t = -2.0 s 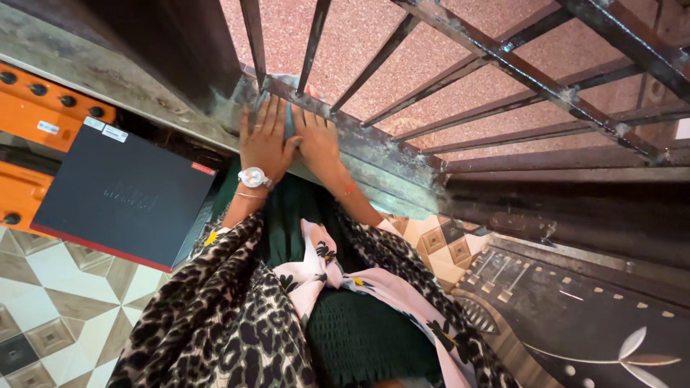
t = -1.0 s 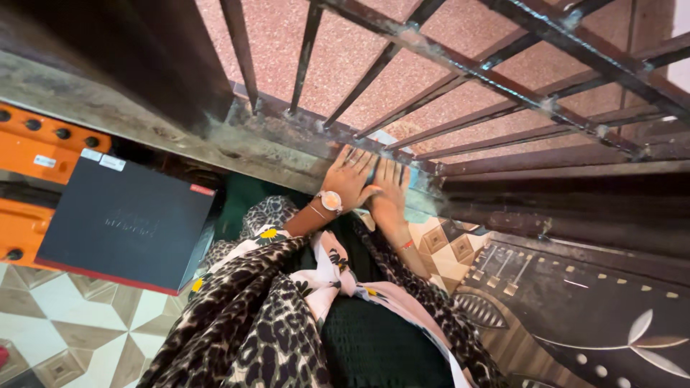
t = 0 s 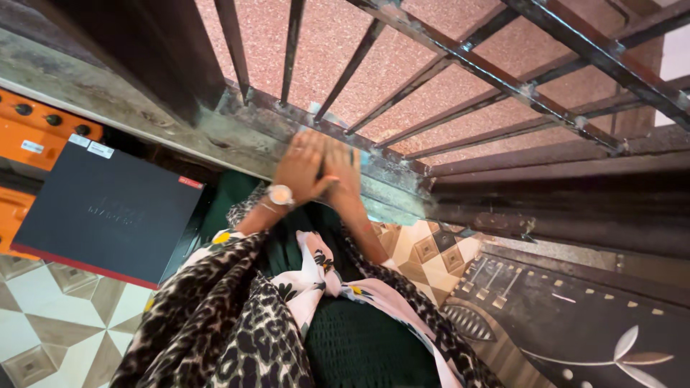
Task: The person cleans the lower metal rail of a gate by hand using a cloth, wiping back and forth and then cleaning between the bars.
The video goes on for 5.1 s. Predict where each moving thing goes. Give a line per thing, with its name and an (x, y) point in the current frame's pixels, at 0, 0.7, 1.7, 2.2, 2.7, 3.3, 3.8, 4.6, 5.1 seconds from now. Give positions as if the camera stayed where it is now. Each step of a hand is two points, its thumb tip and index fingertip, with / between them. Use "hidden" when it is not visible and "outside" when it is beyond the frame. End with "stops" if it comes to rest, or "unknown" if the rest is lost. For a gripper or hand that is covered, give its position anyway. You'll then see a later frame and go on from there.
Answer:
light blue cloth: (332, 148) (376, 160) (364, 154) (372, 160) (279, 122) (382, 167) (352, 156) (340, 149) (380, 168)
left hand: (338, 179)/(321, 137) (374, 185)/(364, 149) (369, 189)/(353, 149) (369, 178)/(358, 147) (295, 148)/(267, 113) (385, 185)/(373, 156) (350, 172)/(339, 148) (345, 181)/(331, 143) (379, 186)/(372, 155)
right hand: (321, 168)/(330, 137) (355, 179)/(369, 150) (351, 176)/(361, 150) (352, 173)/(363, 148) (280, 146)/(277, 113) (367, 175)/(377, 155) (336, 165)/(345, 147) (327, 172)/(337, 146) (363, 181)/(378, 155)

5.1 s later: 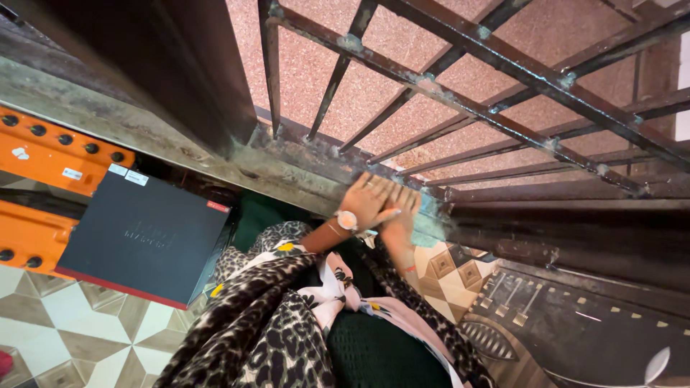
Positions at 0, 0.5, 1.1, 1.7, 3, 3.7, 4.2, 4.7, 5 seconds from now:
light blue cloth: (399, 195) (296, 157) (374, 186) (350, 177) (378, 193) (336, 165) (397, 192) (285, 146) (320, 162)
left hand: (398, 214)/(391, 183) (310, 181)/(289, 148) (379, 216)/(364, 179) (352, 199)/(338, 165) (345, 184)/(346, 171) (339, 103)/(299, 73) (328, 101)/(322, 88) stops
right hand: (382, 206)/(396, 182) (294, 180)/(298, 146) (360, 205)/(372, 178) (336, 195)/(346, 165) (341, 210)/(372, 176) (295, 192)/(305, 159) (351, 203)/(384, 178) (269, 175)/(279, 150) (290, 186)/(297, 163)

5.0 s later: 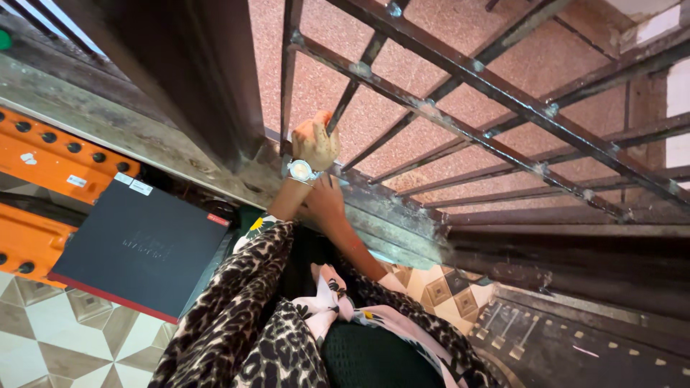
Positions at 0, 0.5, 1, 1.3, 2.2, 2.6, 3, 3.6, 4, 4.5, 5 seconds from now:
light blue cloth: (323, 180) (386, 214) (330, 181) (334, 184) (337, 183) (326, 176) (396, 215) (301, 172) (362, 195) (364, 202) (297, 169)
right hand: (294, 202)/(301, 181) (347, 228)/(380, 197) (300, 202)/(318, 182) (302, 211)/(322, 175) (301, 212)/(320, 176) (296, 199)/(303, 182) (356, 230)/(389, 201) (291, 199)/(294, 179) (327, 210)/(357, 175) (323, 239)/(360, 190) (292, 180)/(293, 166)

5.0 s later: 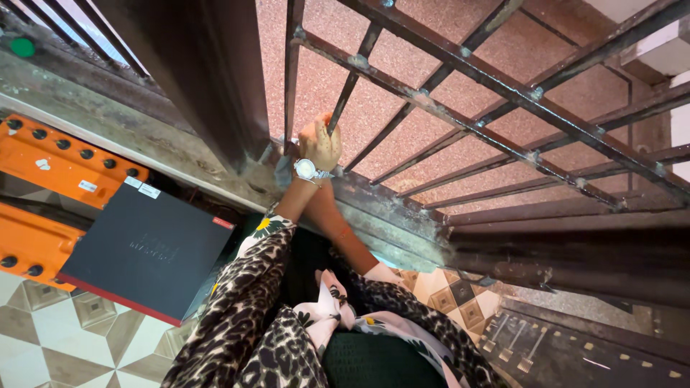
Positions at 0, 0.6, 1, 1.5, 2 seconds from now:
light blue cloth: (299, 171) (411, 217) (365, 196) (337, 187) (398, 216)
right hand: (294, 182)/(295, 168) (375, 226)/(411, 199) (325, 216)/(357, 183) (309, 223)/(321, 186) (356, 239)/(391, 204)

